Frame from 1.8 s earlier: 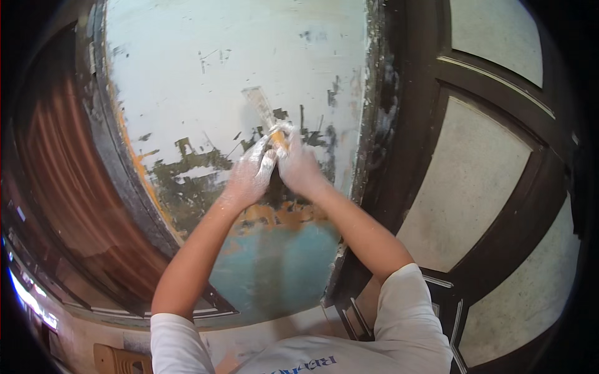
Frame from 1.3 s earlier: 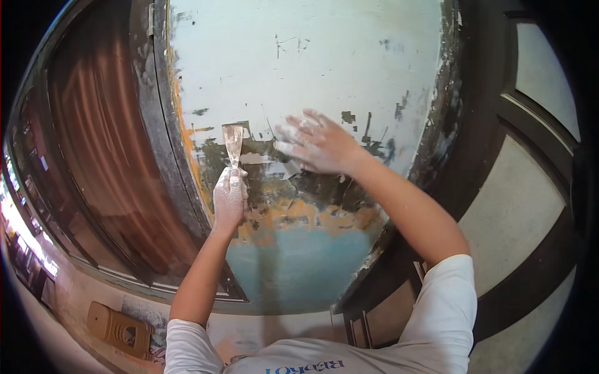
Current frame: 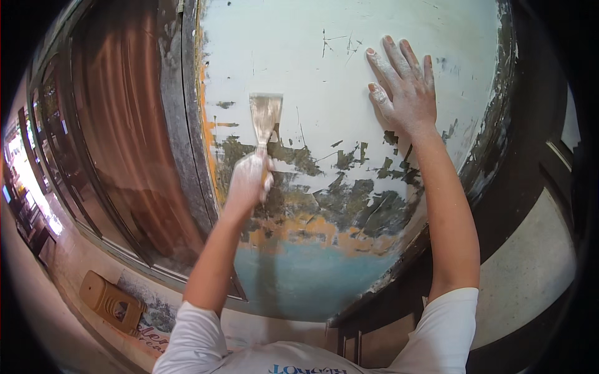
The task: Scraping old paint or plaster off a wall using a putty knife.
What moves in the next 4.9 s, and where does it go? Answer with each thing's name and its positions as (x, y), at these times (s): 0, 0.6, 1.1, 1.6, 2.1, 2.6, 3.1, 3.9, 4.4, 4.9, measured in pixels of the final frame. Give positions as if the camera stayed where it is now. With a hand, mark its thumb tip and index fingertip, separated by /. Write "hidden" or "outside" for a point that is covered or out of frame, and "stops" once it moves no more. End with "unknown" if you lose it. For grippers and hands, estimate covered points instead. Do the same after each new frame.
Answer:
putty knife with yellow handle: (263, 138) (237, 164) (252, 118) (257, 116) (236, 123) (220, 127) (222, 100) (238, 129) (244, 57) (264, 65)
left hand: (261, 149)/(270, 169) (241, 189)/(227, 168) (256, 148)/(242, 124) (258, 147)/(246, 117) (237, 151)/(231, 123) (222, 152)/(214, 123) (221, 127)/(215, 96) (242, 161)/(233, 128) (249, 86)/(238, 54) (267, 99)/(256, 63)

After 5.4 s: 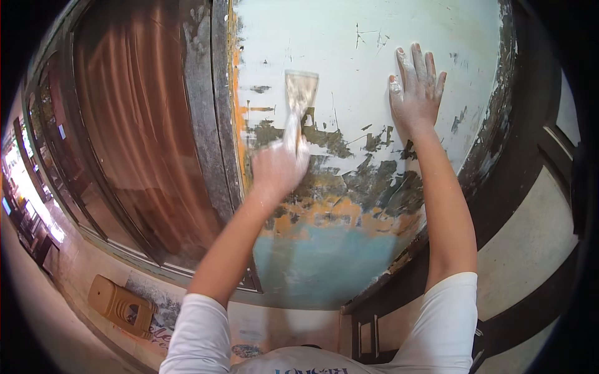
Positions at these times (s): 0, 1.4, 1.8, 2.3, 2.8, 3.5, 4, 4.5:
putty knife with yellow handle: (298, 110) (274, 93) (265, 124) (280, 201) (300, 216) (357, 160) (342, 149) (345, 182)
piece of sandpaper: hidden hidden hidden hidden (312, 249) (281, 150) (274, 118) hidden
left hand: (302, 142)/(289, 108) (278, 126)/(267, 94) (272, 153)/(258, 124) (284, 227)/(271, 201) (303, 236)/(296, 210) (291, 147)/(275, 162) (281, 109)/(283, 84) unknown

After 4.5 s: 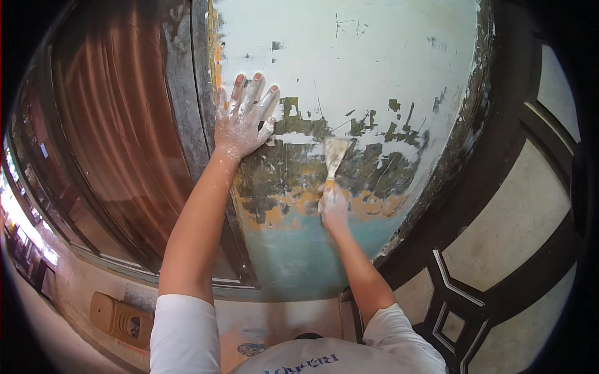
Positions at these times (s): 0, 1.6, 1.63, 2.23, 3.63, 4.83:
putty knife with yellow handle: (332, 169) (338, 138) (337, 141) (338, 148) (370, 157) (371, 182)
right hand: (330, 185)/(323, 186) (337, 162)/(329, 161) (334, 166)/(325, 166) (336, 166)/(325, 166) (365, 182)/(357, 187) (370, 200)/(370, 190)

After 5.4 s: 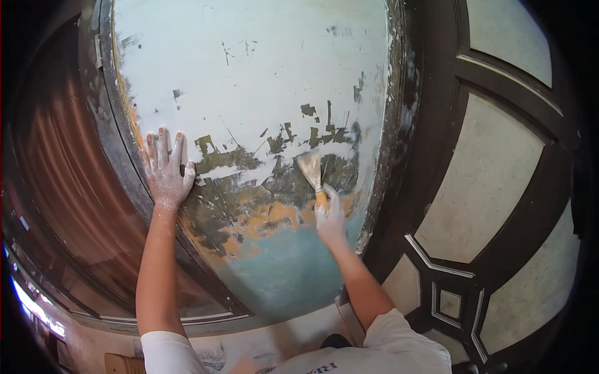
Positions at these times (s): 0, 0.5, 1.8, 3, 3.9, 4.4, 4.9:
putty knife with yellow handle: (316, 184) (319, 173) (331, 171) (330, 184) (333, 174) (335, 197) (336, 171)
piece of sandpaper: (184, 170) (228, 160) hidden (250, 160) stops
left hand: (185, 162)/(177, 133) (227, 157)/(222, 125) unknown
right hand: (317, 205)/(324, 189) (324, 199)/(322, 196) (335, 191)/(328, 194) (338, 200)/(339, 198) (337, 193)/(337, 199) (338, 208)/(338, 214) (340, 191)/(344, 199)

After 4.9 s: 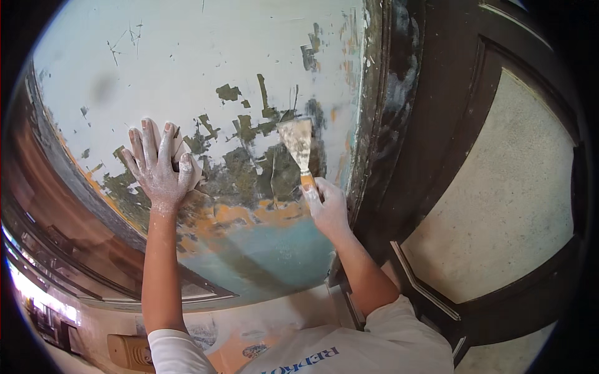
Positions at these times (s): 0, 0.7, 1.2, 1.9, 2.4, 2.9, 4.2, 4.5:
putty knife with yellow handle: (303, 162) (327, 228) (318, 212) (302, 227) (294, 223) (301, 223) (298, 232) (309, 229)
piece of sandpaper: (183, 159) (182, 159) (231, 239) (222, 205) stops
right hand: (307, 189)/(314, 198) (328, 235)/(327, 238) (317, 225)/(311, 223) (299, 229)/(296, 236) (293, 226)/(292, 241) (300, 226)/(298, 240) (293, 228)/(290, 244) (305, 225)/(301, 239)

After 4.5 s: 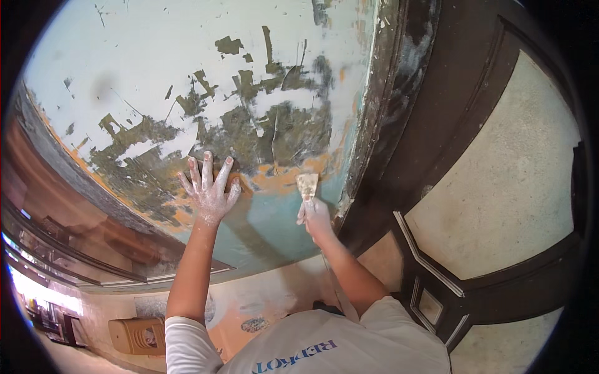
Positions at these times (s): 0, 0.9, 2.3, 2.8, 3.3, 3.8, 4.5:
putty knife with yellow handle: (309, 196) (327, 176) (328, 155) (332, 159) (332, 163) (332, 175) (336, 159)
piece of sandpaper: (220, 174) (247, 139) (249, 139) (247, 138) (248, 139) (251, 139) hidden
left hand: (234, 179)/(229, 158) (263, 150)/(263, 124) stops
right hand: (305, 193)/(300, 207) (325, 167)/(320, 182) (326, 145)/(321, 157) (328, 153)/(323, 162) (331, 156)/(324, 168) (331, 158)/(328, 167) (335, 140)/(328, 157)

